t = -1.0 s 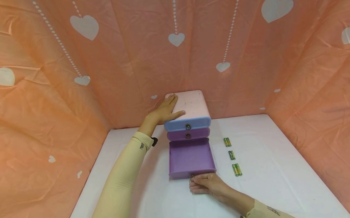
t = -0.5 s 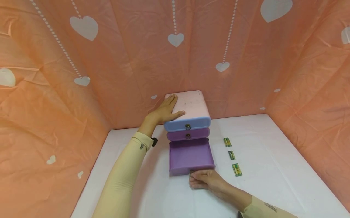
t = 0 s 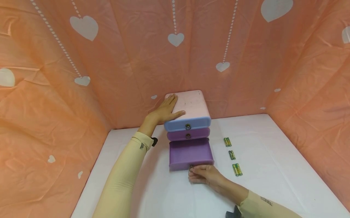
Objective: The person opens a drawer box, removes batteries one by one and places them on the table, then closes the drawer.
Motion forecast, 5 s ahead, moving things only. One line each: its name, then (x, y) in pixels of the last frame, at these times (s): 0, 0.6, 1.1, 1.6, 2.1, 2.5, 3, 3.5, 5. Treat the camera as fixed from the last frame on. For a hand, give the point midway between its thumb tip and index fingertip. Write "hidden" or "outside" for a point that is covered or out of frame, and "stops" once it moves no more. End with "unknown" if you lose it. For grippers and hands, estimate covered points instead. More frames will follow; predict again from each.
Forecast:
purple plastic drawer: (191, 157) (191, 155) (190, 153) (190, 151) (190, 149) (189, 147) (189, 146) stops
right hand: (189, 171) (188, 167) (188, 163) (188, 159) (187, 156) (187, 153) (187, 150) stops

